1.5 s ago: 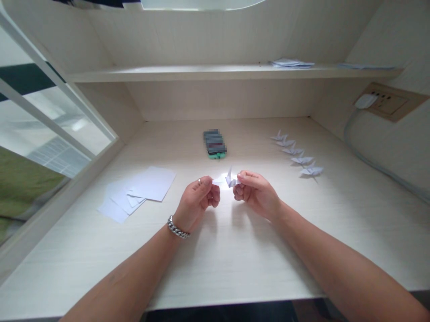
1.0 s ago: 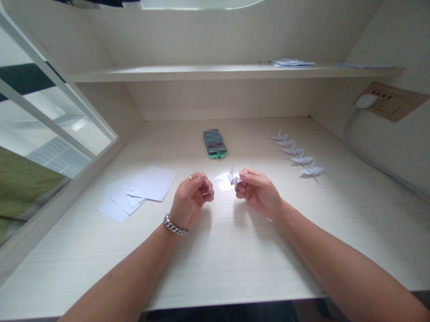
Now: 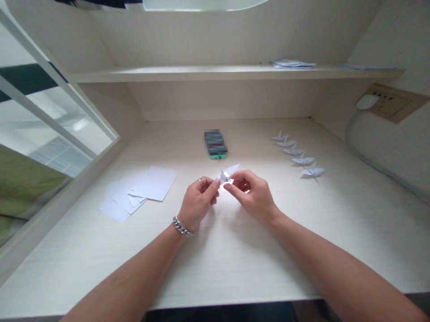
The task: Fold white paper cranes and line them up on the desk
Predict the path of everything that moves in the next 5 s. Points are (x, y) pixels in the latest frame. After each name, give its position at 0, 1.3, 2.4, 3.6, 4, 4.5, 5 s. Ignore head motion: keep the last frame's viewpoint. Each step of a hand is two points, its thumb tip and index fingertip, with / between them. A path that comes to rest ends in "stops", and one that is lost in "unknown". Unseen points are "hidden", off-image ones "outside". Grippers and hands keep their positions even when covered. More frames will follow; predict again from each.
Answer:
white paper crane: (226, 177) (243, 168) (301, 132) (293, 133) (294, 133) stops
left hand: (222, 182)/(218, 190) (223, 187)/(221, 192) (224, 191)/(220, 197) unknown
right hand: (226, 186)/(231, 182) (246, 168)/(246, 171) (306, 133)/(305, 133) (297, 134)/(297, 135) (295, 135)/(296, 136) (279, 148)/(274, 151) (244, 194)/(238, 194)

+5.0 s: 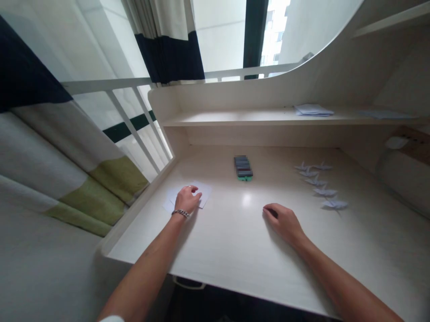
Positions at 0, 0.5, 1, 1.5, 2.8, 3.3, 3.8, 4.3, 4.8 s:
white square paper sheet: (200, 194) (199, 193) (226, 193) (262, 205) (249, 199) (249, 199) (256, 201) (255, 204) (255, 212)
left hand: (201, 193)/(198, 190) (197, 196)/(189, 191) (217, 190)/(218, 201) (246, 204)/(245, 210) (242, 195)/(238, 197) (239, 196)/(236, 197) (239, 198)/(237, 196) (240, 209)/(248, 205) (246, 220)/(250, 222)
right hand: (267, 210)/(262, 211) (269, 211)/(265, 212) (270, 206)/(266, 210) (271, 199)/(272, 204) (263, 170)/(257, 174) unknown

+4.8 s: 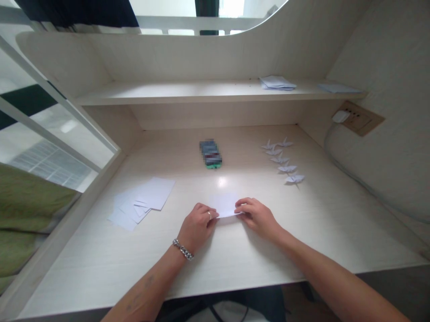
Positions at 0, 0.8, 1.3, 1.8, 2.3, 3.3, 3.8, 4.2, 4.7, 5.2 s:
left hand: (217, 217)/(221, 218) (214, 199)/(210, 194) (214, 198)/(209, 199) (214, 198)/(208, 200) (214, 198)/(208, 200) (214, 198)/(209, 201) (214, 199)/(208, 201) stops
right hand: (239, 216)/(234, 214) (235, 197)/(238, 192) (235, 197)/(239, 200) stops

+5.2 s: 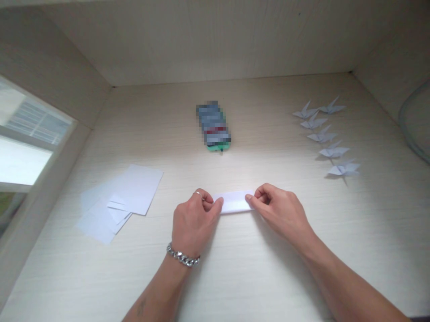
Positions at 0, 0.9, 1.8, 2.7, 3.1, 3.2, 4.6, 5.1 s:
left hand: (219, 199)/(212, 207) (219, 200)/(217, 201) (219, 201)/(217, 202) (221, 202)/(216, 201) (214, 222)/(221, 212) (217, 228)/(227, 215) (213, 243)/(214, 219) (223, 228)/(226, 220)
right hand: (251, 197)/(256, 202) (252, 195)/(255, 201) (251, 196)/(254, 201) (239, 211)/(231, 204) (225, 231)/(225, 207) (225, 231)/(225, 208) (224, 246)/(223, 216) (250, 231)/(248, 207)

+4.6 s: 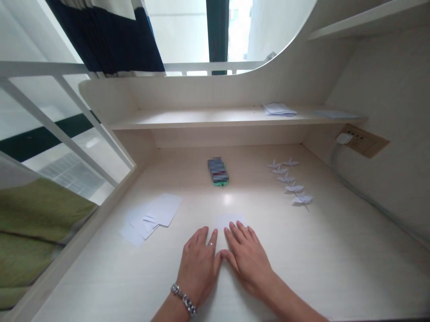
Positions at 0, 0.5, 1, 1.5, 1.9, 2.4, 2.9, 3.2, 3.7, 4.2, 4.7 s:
white square paper sheet: (227, 222) (231, 220) (240, 215) (225, 211) (224, 216) (223, 214) (225, 224) (224, 221) (224, 227) (225, 231) (225, 233)
left hand: (216, 250)/(217, 231) (223, 234)/(226, 232) (232, 224)/(233, 229) (216, 202)/(213, 198) (217, 209)/(216, 208) (216, 208)/(213, 208) (226, 222)/(222, 220) (224, 216)/(220, 216) (223, 214)/(221, 218) stops
right hand: (224, 250)/(224, 230) (243, 241)/(242, 224) (242, 227)/(243, 227) (230, 204)/(230, 209) (228, 208)/(228, 216) (231, 210)/(230, 211) (227, 212)/(230, 202) (225, 213)/(225, 212) (224, 213)/(223, 216) stops

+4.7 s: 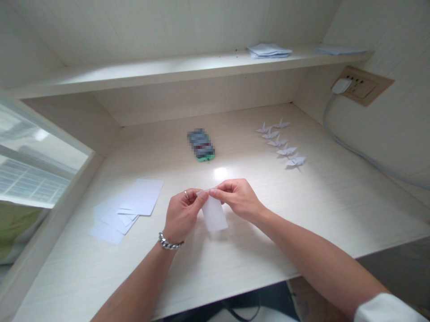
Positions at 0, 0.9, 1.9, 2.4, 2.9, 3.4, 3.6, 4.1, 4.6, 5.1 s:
white square paper sheet: (214, 213) (215, 213) (212, 211) (213, 213) (214, 210) (213, 210) (214, 211) (207, 200) (204, 191) (210, 199)
left hand: (209, 194)/(210, 197) (210, 193)/(210, 198) (209, 194)/(204, 200) (206, 190)/(205, 201) (210, 192)/(203, 200) (210, 192)/(206, 198) (210, 193)/(203, 200) (198, 186)/(196, 195) (204, 190)/(199, 192) (211, 196)/(209, 195)
right hand: (210, 192)/(210, 198) (209, 191)/(213, 198) (210, 193)/(212, 198) (209, 192)/(212, 195) (211, 189)/(214, 194) (210, 189)/(212, 193) (211, 188)/(213, 189) (207, 195)/(209, 201) (209, 195)/(210, 193) (216, 187)/(216, 181)

